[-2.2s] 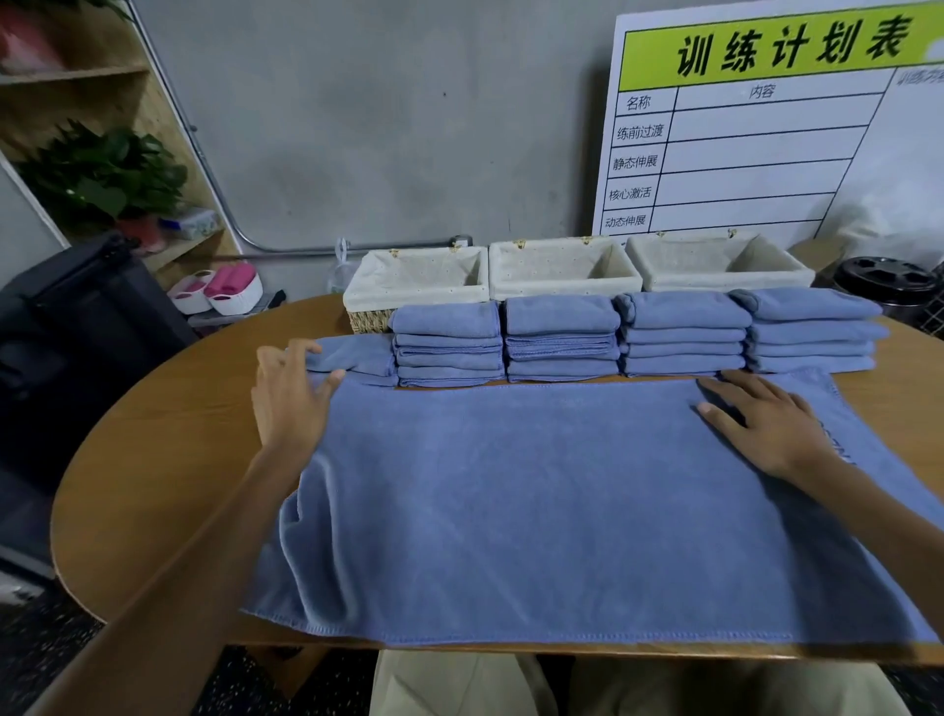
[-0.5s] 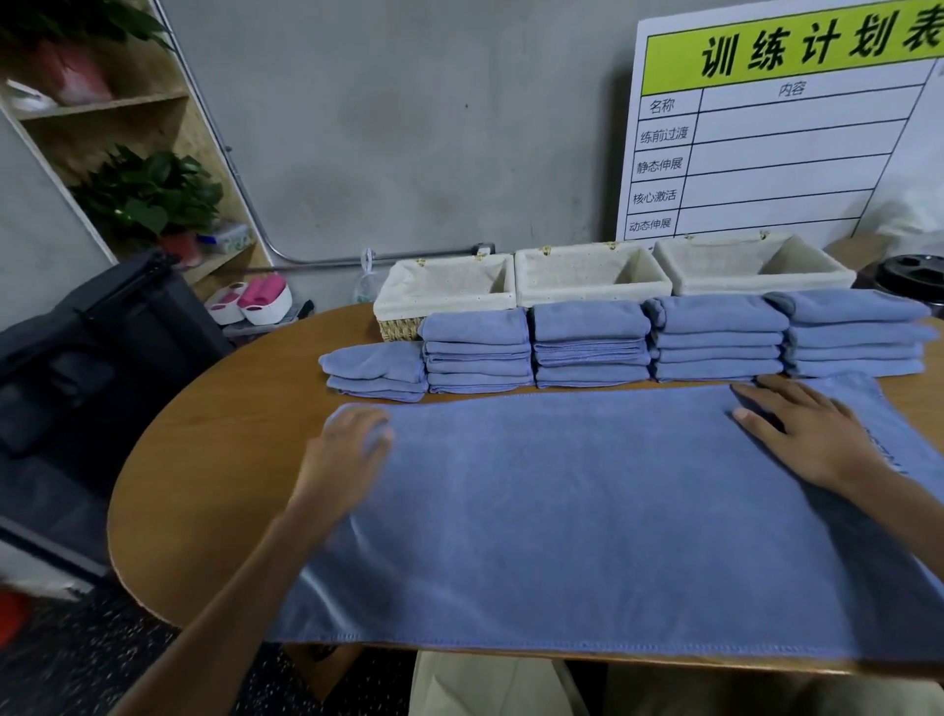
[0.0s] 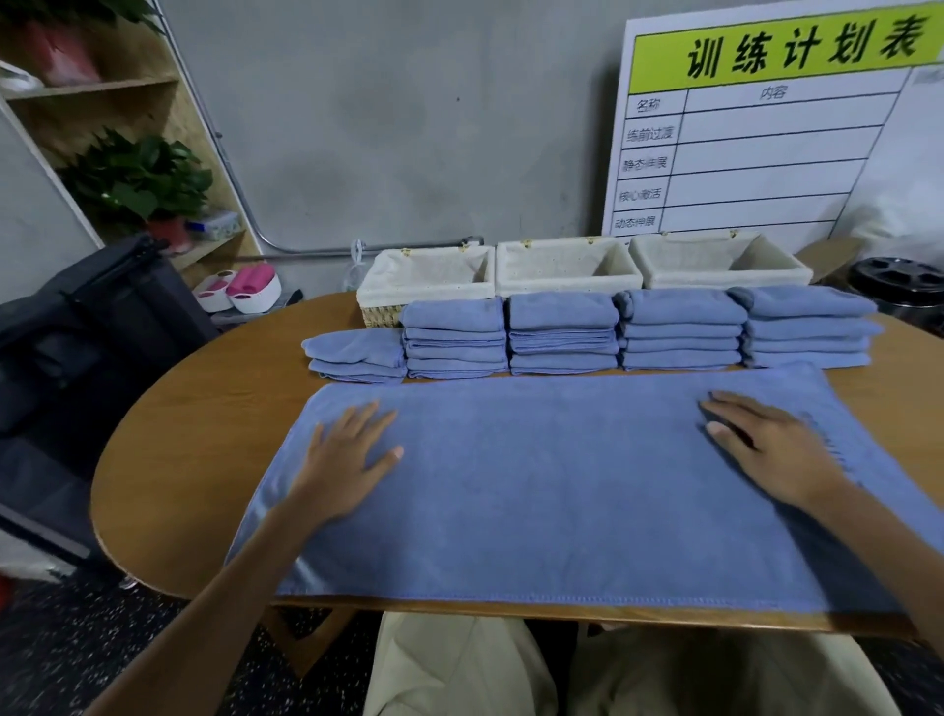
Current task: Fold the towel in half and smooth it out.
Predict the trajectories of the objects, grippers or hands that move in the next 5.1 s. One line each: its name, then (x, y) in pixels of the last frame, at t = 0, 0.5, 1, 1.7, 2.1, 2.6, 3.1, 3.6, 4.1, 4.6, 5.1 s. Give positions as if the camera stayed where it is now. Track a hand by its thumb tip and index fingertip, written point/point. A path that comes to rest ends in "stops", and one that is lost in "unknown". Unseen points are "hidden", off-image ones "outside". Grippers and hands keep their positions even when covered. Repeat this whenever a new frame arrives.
blue towel: (575, 480) (567, 478) (562, 481) (562, 481) (561, 476) (563, 473) (552, 449) (559, 460) (560, 467) (569, 472) (569, 450)
left hand: (395, 450)/(393, 412) (387, 447)/(396, 431) (393, 440)/(396, 434) (411, 385)/(413, 390) (412, 375)/(414, 372) (406, 379)/(391, 383) (417, 419)/(393, 422) (400, 462)/(384, 459) (391, 487)/(377, 478) (366, 492)/(364, 484) (369, 462)/(366, 459)
right hand: (714, 425)/(712, 410) (752, 455)/(745, 425) (783, 461)/(774, 430) (708, 371)/(709, 379) (697, 366)/(696, 365) (715, 377)/(729, 383) (690, 406)/(700, 408) (728, 467)/(724, 455) (752, 493)/(747, 478) (775, 503)/(771, 503) (759, 445)/(753, 456)

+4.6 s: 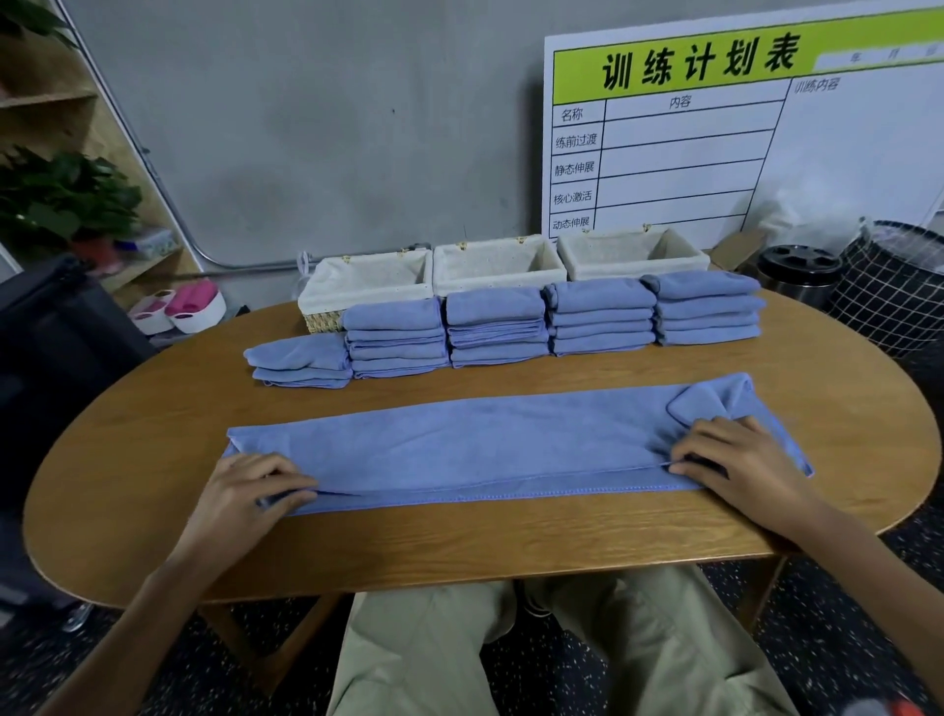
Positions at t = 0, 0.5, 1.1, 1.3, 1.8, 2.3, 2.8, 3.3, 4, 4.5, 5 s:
blue towel: (499, 447) (497, 427) (494, 433) (496, 432) (484, 434) (511, 428) (502, 432) (527, 424) (528, 426) (500, 429) (499, 431)
left hand: (311, 487)/(311, 481) (313, 458)/(312, 458) (295, 482)/(300, 475) (286, 473)/(289, 473) (420, 440)/(422, 409) (472, 419)/(464, 402) (607, 429)/(600, 419) (756, 454)/(743, 449) (717, 430)/(715, 405) (610, 421)/(599, 387) (495, 436)/(475, 394)
right hand: (676, 457)/(677, 458) (661, 408)/(661, 420) (674, 456)/(675, 452) (676, 456)/(687, 453) (676, 435)/(695, 439) (745, 431)/(747, 431) (801, 403)/(789, 410) (811, 404)/(810, 397) (749, 387)/(728, 376) (690, 405)/(693, 376) (691, 406)/(692, 377)

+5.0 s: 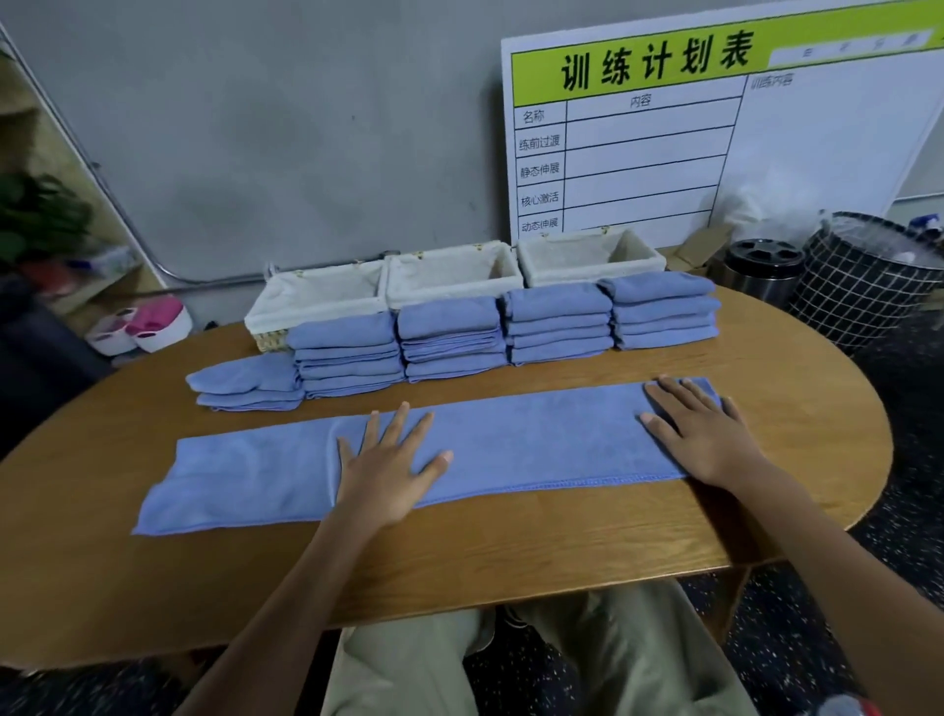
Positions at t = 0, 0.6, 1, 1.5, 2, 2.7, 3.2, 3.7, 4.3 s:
blue towel: (450, 450) (450, 450) (441, 455) (440, 453) (444, 452) (414, 456) (479, 446) (478, 445) (456, 448)
left hand: (448, 455)/(429, 411) (435, 459)/(420, 414) (370, 448)/(363, 414) (284, 463)/(275, 428) (233, 462)/(218, 429) (535, 403)/(547, 390) (669, 389)/(670, 376) (696, 401)/(689, 387) (666, 406)/(655, 387)
right hand: (647, 413)/(649, 382) (630, 420)/(628, 386) (471, 420)/(477, 390) (422, 445)/(430, 405) (444, 438)/(451, 405) (681, 391)/(673, 397) (677, 398)/(692, 390) (689, 380)/(698, 395) (669, 382)/(660, 369)

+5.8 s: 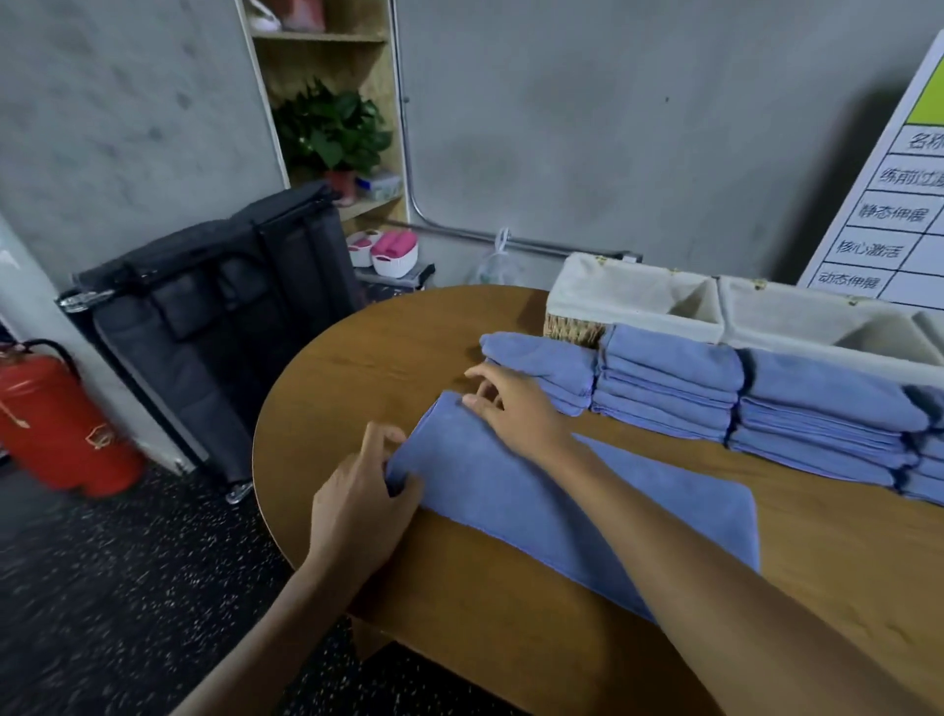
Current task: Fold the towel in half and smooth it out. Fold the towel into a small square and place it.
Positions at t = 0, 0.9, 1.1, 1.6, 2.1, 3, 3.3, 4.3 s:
blue towel: (568, 502) (608, 521) (606, 518) (649, 525) (600, 463) (638, 525) (759, 581) (822, 601)
left hand: (408, 476)/(406, 446) (550, 465)/(542, 418) (759, 640)/(758, 600) (876, 713)/(817, 683) (553, 454)/(548, 454) (652, 591)/(662, 525) (780, 675)/(768, 580) (777, 604)/(763, 547)
right hand: (465, 399)/(467, 383) (746, 554)/(756, 493) (761, 518)/(764, 490) (818, 510)/(789, 477) (628, 360)/(615, 327) (666, 454)/(658, 457) (866, 600)/(844, 571) (921, 693)/(872, 628)

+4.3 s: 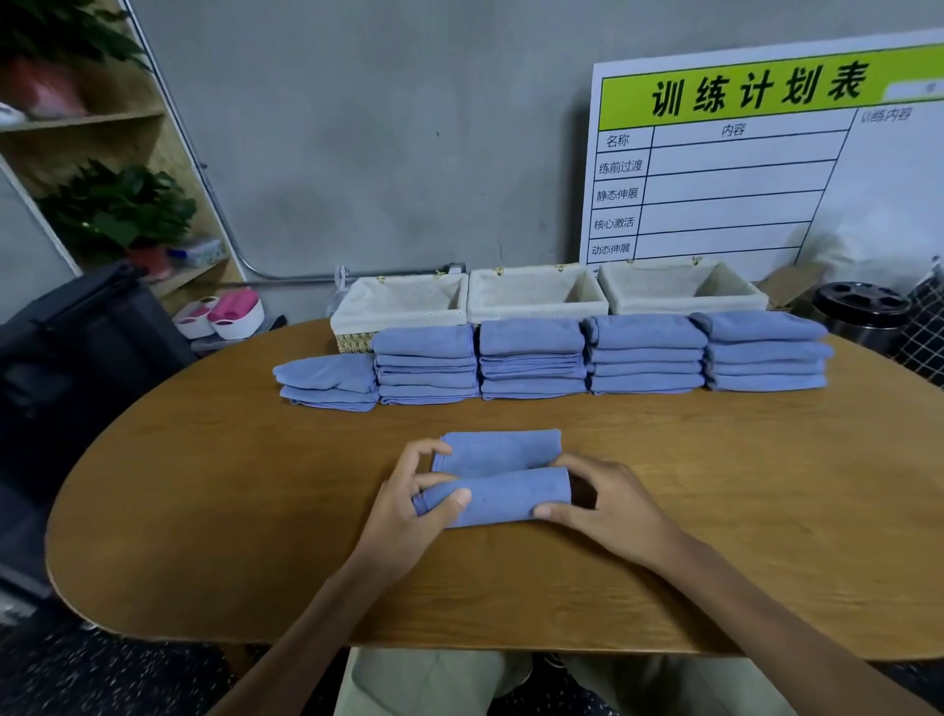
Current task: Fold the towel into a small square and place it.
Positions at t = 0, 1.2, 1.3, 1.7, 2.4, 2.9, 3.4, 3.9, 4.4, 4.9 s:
blue towel: (496, 478) (506, 463) (506, 469) (505, 486) (480, 478) (344, 392) (316, 354) (321, 359) (324, 363) (306, 337)
left hand: (470, 492)/(455, 456) (480, 437)/(426, 400) (480, 441)/(426, 399) (480, 448)/(418, 430) (486, 458)/(467, 365) (330, 382)/(330, 347) (315, 342)/(296, 340) (321, 351)/(303, 348) (322, 351)/(305, 347) (289, 303)/(279, 295)
right hand: (536, 509)/(543, 485) (530, 452)/(546, 420) (532, 457)/(546, 423) (534, 473)/(550, 438) (496, 382)/(507, 346) (378, 343)/(397, 345) (357, 336)/(358, 333) (337, 344)/(362, 354) (342, 355)/(359, 354) (356, 322)/(362, 327)

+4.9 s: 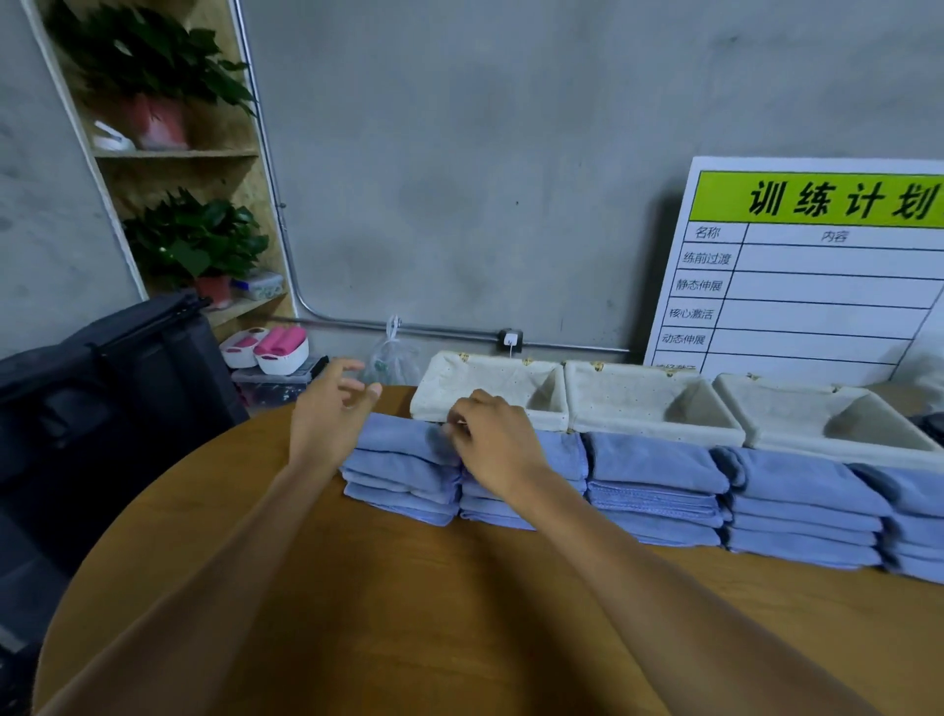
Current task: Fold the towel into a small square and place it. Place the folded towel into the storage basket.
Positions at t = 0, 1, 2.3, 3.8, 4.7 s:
blue towel: (404, 441) (425, 454) stops
wicker basket with white liner: (491, 390) (491, 390) (606, 433) outside outside
small stack of folded blue towels: (553, 458) (553, 458) hidden (514, 451) (670, 574)
left hand: (378, 386)/(367, 373) (550, 498)/(561, 502) (494, 411)/(484, 399) (535, 429)/(532, 412) (683, 531)/(627, 513)
right hand: (453, 420)/(456, 424) (672, 569)/(662, 565) (784, 505)/(816, 391) (702, 501)/(685, 471) (744, 556)/(733, 469)

